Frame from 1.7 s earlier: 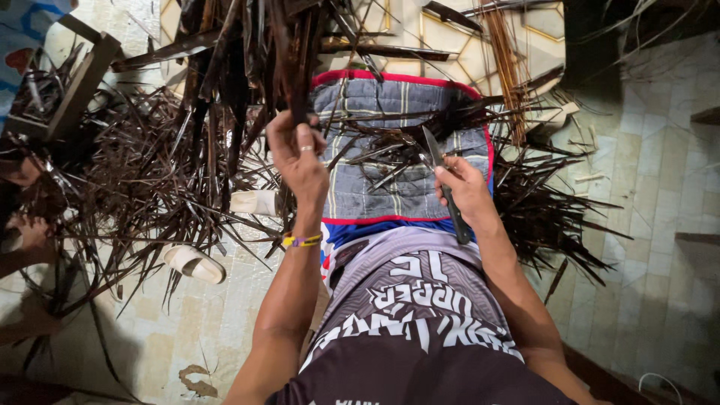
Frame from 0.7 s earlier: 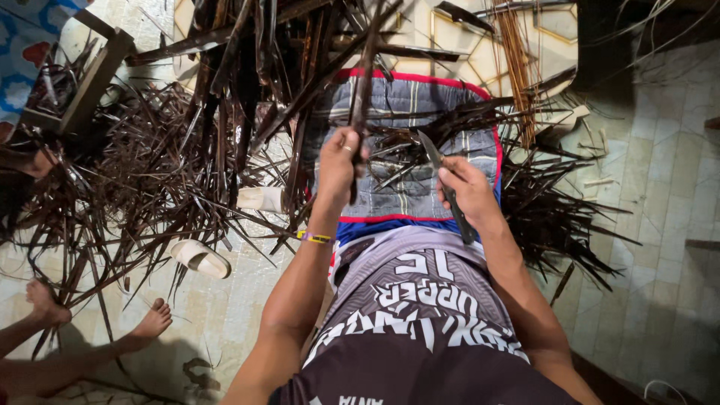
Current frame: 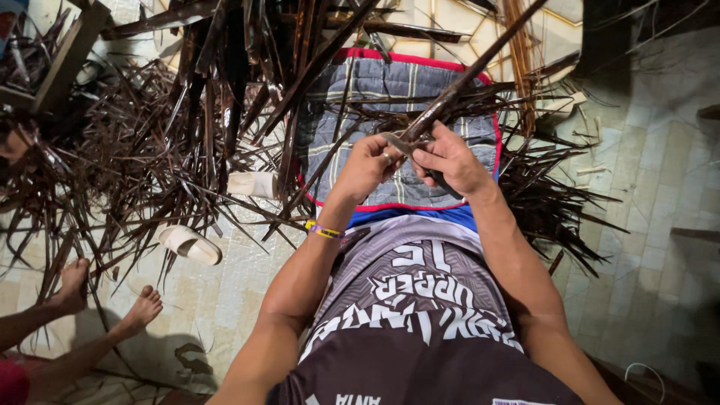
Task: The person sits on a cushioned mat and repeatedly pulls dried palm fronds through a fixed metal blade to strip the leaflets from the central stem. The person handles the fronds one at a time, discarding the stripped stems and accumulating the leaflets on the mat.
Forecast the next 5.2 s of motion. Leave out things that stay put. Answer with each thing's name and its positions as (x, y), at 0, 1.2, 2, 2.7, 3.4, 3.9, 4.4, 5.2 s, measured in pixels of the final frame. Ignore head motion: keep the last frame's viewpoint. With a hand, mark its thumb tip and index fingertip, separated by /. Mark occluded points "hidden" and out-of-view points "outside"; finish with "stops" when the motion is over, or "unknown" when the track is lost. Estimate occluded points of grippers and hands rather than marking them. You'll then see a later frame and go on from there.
black-handled knife: (423, 164) (433, 150) (422, 153) (418, 140) (472, 144) (507, 141) (448, 142) (453, 163)
dark dried palm frond: (467, 77) (446, 86) (449, 92) (437, 112) (416, 117) (393, 100) (431, 109) (430, 109)
left hand: (404, 148)/(402, 153) (369, 159)/(377, 156) (391, 137)/(393, 134) (412, 125)/(404, 114) (319, 141)/(322, 136) (258, 131)/(263, 126) (407, 118)/(410, 107) (318, 138)/(325, 130)
right hand: (413, 154)/(409, 131) (424, 131)/(424, 110) (415, 136)/(421, 117) (419, 132)/(429, 115) (479, 119)/(488, 107) (514, 122)/(524, 107) (430, 114)/(432, 115) (449, 131)/(457, 129)

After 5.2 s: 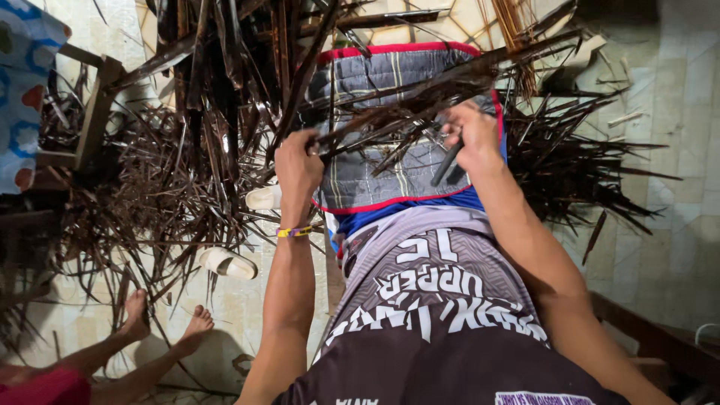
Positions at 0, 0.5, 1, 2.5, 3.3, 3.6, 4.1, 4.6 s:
black-handled knife: (456, 146) (424, 155) (416, 159) (430, 139) (427, 140) (451, 124) (434, 138) (475, 122)
dark dried palm frond: (422, 96) (370, 62) (408, 65) (427, 75) (405, 109) (413, 106) (427, 100) (419, 101)
left hand: (315, 146)/(321, 137) (344, 134)/(350, 132) (383, 136)/(387, 137) (366, 165)/(375, 155) (389, 125)/(393, 121) (357, 149)/(363, 139) (412, 119)/(411, 112) (333, 135)/(337, 131)
right hand: (445, 114)/(453, 110) (412, 134)/(407, 149) (400, 144)/(393, 152) (416, 116)/(410, 102) (418, 113)/(416, 100) (447, 98)/(449, 88) (430, 111)/(430, 99) (479, 93)/(482, 84)

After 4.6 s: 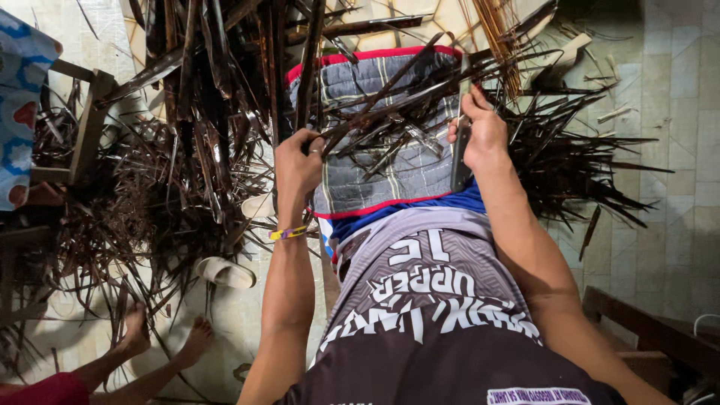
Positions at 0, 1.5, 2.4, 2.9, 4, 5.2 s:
black-handled knife: (462, 121) (467, 138) (437, 136) (410, 150) (449, 134) (453, 126)
dark dried palm frond: (405, 104) (406, 114) (430, 89) (437, 85) (436, 95) (408, 114)
left hand: (322, 141)/(325, 137) (327, 146)/(331, 140) (356, 121)/(365, 113) (377, 144)/(382, 148) (364, 158)/(367, 166) (334, 167)/(334, 171)
right hand: (465, 93)/(467, 84) (466, 81)/(463, 86) (416, 110)/(418, 116) (399, 137)/(387, 118) (442, 107)/(427, 91) (453, 104)/(447, 86)

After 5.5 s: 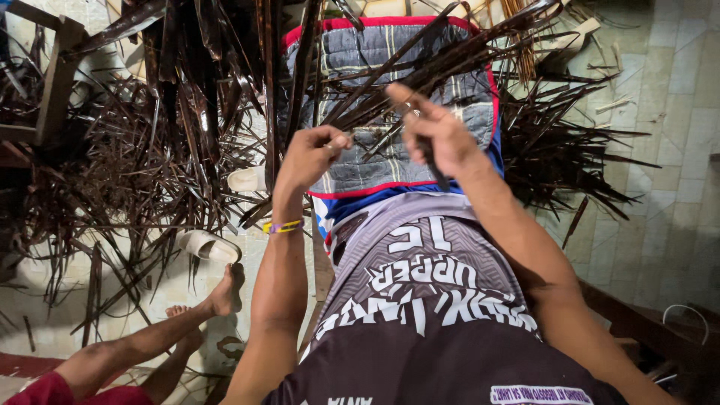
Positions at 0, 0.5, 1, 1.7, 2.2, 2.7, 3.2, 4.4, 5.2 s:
black-handled knife: (423, 141) (424, 135) (455, 118) (402, 148) (421, 143) (441, 122) (458, 116) (468, 109) (444, 122)
dark dried palm frond: (422, 92) (431, 90) (414, 98) (429, 78) (431, 82) (429, 92) (421, 95) (410, 97) (403, 83)
left hand: (346, 140)/(348, 148) (363, 139)/(361, 147) (330, 146)/(331, 150) (364, 129)/(366, 134) (356, 139)/(358, 141) (357, 145)/(357, 148) (328, 149)/(330, 158) (316, 143)/(319, 150) (306, 119)/(310, 117)
right hand: (411, 112)/(400, 88) (414, 113)/(406, 104) (454, 93)/(439, 79) (390, 125)/(380, 110) (405, 114)/(389, 100) (434, 100)/(424, 82) (456, 90)/(439, 76) (469, 83)/(453, 72) (434, 95)/(424, 82)

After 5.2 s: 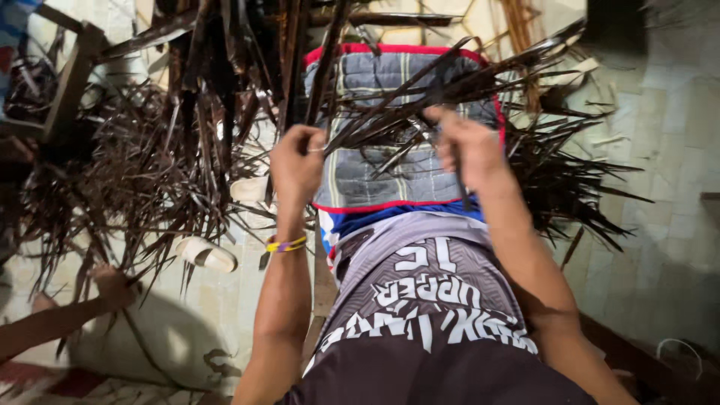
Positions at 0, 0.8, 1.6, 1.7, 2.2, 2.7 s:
black-handled knife: (452, 146) (427, 168) (429, 162) (432, 164) (462, 152) (434, 160)
dark dried palm frond: (416, 107) (460, 96) (462, 93) (462, 94) stops
left hand: (320, 134)/(324, 132) (389, 140)/(393, 136) (402, 145)/(405, 150) stops
right hand: (444, 120)/(436, 107) (419, 135)/(403, 120) (422, 141)/(412, 126) (426, 141)/(415, 125) (455, 125)/(440, 104) (427, 138)/(418, 125)

